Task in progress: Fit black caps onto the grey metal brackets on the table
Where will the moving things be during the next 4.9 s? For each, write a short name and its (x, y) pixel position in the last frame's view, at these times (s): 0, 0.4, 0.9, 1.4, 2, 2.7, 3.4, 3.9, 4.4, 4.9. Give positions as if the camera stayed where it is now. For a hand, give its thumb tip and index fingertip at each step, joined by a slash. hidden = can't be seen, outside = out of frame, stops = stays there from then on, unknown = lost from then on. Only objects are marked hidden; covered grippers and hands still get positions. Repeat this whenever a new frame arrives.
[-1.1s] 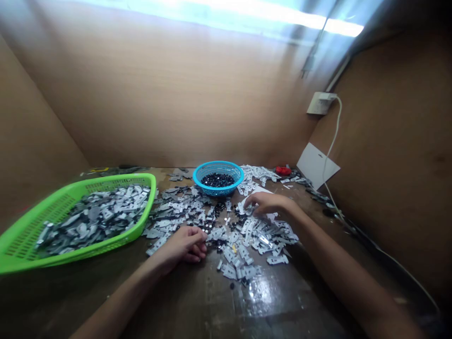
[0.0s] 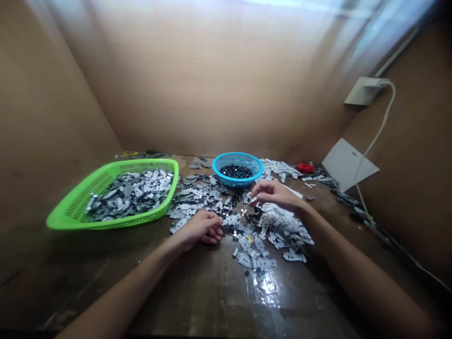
flat grey metal bracket plate: (252, 200) (242, 197) (232, 216) (231, 218) (230, 218) (229, 216) (227, 217) (228, 218) (226, 215) hidden
left hand: (225, 221)/(222, 227) (226, 222)/(222, 227) (225, 222)/(222, 227) (226, 222)/(222, 227) (226, 222)/(222, 227) (224, 219)/(222, 223) (226, 217)/(225, 222) (226, 217)/(228, 221) (224, 215)/(224, 217) (215, 210)/(219, 206)
right hand: (256, 198)/(253, 198) (252, 195)/(246, 191) (240, 210)/(238, 208) (239, 212)/(237, 210) (238, 213)/(237, 210) (239, 212)/(238, 216) (233, 213)/(233, 220) (232, 211)/(231, 219) (230, 217)/(230, 219) (246, 195)/(242, 193)

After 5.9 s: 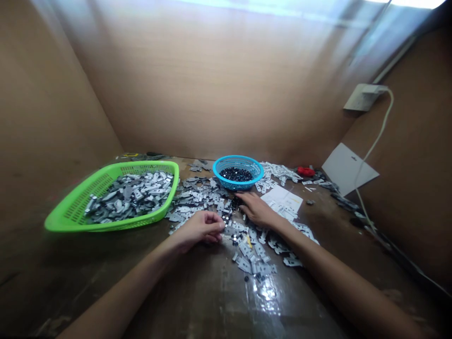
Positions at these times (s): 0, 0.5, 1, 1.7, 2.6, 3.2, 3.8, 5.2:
grey metal bracket: (225, 226) (228, 227) (225, 218) (226, 222) (225, 222) (225, 221) (225, 221) (226, 217)
small black cap: hidden hidden (240, 211) (233, 224) (232, 223) (232, 219) (231, 221) hidden
right hand: (243, 206)/(235, 195) (246, 220)/(239, 217) (244, 212)/(242, 210) (235, 228)/(239, 222) (235, 227)/(237, 221) (236, 219)/(238, 218) (236, 222)/(235, 220) (239, 210)/(242, 217)

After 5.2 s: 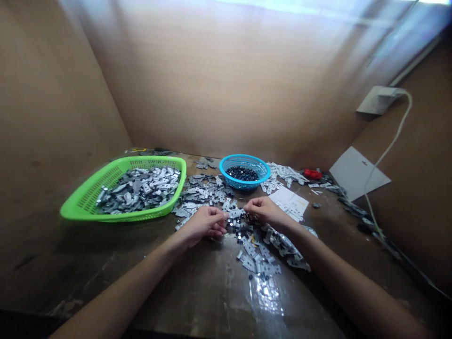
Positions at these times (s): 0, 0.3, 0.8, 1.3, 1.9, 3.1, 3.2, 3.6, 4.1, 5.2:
small black cap: hidden (246, 205) (247, 203) (231, 223) hidden hidden hidden hidden hidden hidden
flat grey metal bracket plate: hidden hidden hidden hidden hidden (266, 202) (267, 192) (257, 200) (242, 208) (235, 219)
right hand: (245, 209)/(248, 216) (247, 207)/(247, 209) (250, 204)/(248, 205) (236, 222)/(233, 221) (241, 215)/(235, 214) (275, 207)/(272, 207) (273, 196)/(270, 197) (263, 200)/(257, 200) (250, 207)/(247, 206) (242, 215)/(243, 213)

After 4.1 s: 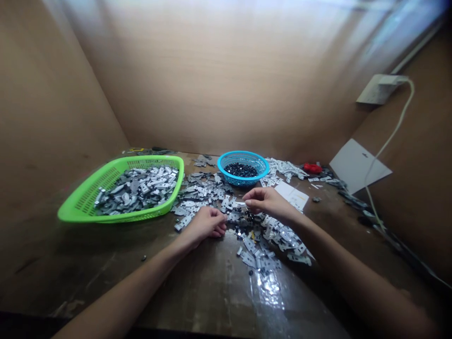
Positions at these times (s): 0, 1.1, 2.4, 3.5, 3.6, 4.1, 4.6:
grey metal bracket: (230, 218) (230, 218) (232, 216) (228, 214) (228, 212) (230, 208) (231, 209)
flat grey metal bracket plate: (240, 204) (233, 215) (230, 214) (227, 211) (226, 209) (230, 206) (231, 206)
left hand: (229, 216)/(226, 224) (229, 216)/(225, 223) (231, 215)/(232, 219) (232, 213)/(233, 216) (229, 210)/(231, 213) (228, 208)/(231, 211) (229, 208)/(231, 209)
right hand: (248, 203)/(246, 203) (241, 211)/(242, 210) (237, 208)/(238, 218) (236, 211)/(237, 218) (237, 208)/(235, 216) stops

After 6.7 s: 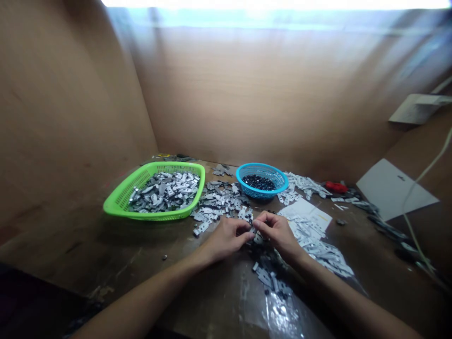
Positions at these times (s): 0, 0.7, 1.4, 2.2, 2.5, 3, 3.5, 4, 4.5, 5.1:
grey metal bracket: hidden hidden (249, 219) (250, 237) (248, 233) (248, 228) (248, 228) (248, 227) (246, 223) (242, 218)
left hand: (253, 235)/(254, 239) (239, 224)/(240, 221) (247, 218)/(244, 222) (249, 239)/(246, 240) (248, 233)/(244, 237) (247, 229)/(244, 232) (245, 228)/(244, 229) (246, 228)/(244, 229) (243, 222)/(240, 227) (239, 217)/(237, 221)
right hand: (256, 223)/(258, 227) (261, 218)/(254, 211) (256, 226)/(252, 226) (258, 227)/(255, 225) (259, 224)/(257, 222) (257, 227)/(255, 224) (259, 231)/(255, 229) (260, 219)/(258, 226) (260, 217)/(262, 227) (264, 226)/(260, 224)

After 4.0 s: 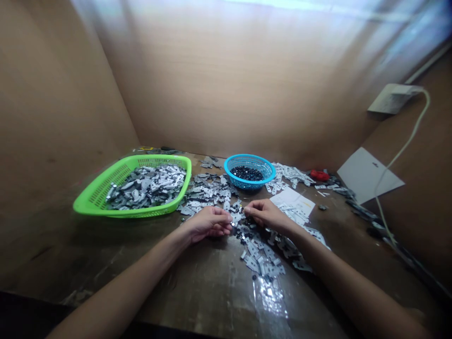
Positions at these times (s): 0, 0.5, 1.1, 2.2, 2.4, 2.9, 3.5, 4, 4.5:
grey metal bracket: (236, 218) (234, 214) (230, 209) (232, 220) (232, 220) (232, 220) (233, 219) (234, 217) (236, 216)
small black cap: hidden hidden (247, 216) (234, 223) (233, 224) (233, 224) hidden hidden hidden
left hand: (234, 219)/(232, 221) (231, 213)/(228, 219) (227, 208)/(225, 213) (235, 219)/(232, 225) (234, 218)/(232, 225) (234, 218)/(232, 225) (234, 218)/(231, 224) (233, 215)/(229, 221) (233, 215)/(228, 221)
right hand: (247, 210)/(246, 216) (248, 207)/(250, 217) (251, 216)/(248, 215) (238, 224)/(240, 220) (237, 226)/(239, 222) (239, 226)/(236, 220) (241, 222)/(238, 214) (277, 202)/(270, 200) (280, 206)/(272, 205)

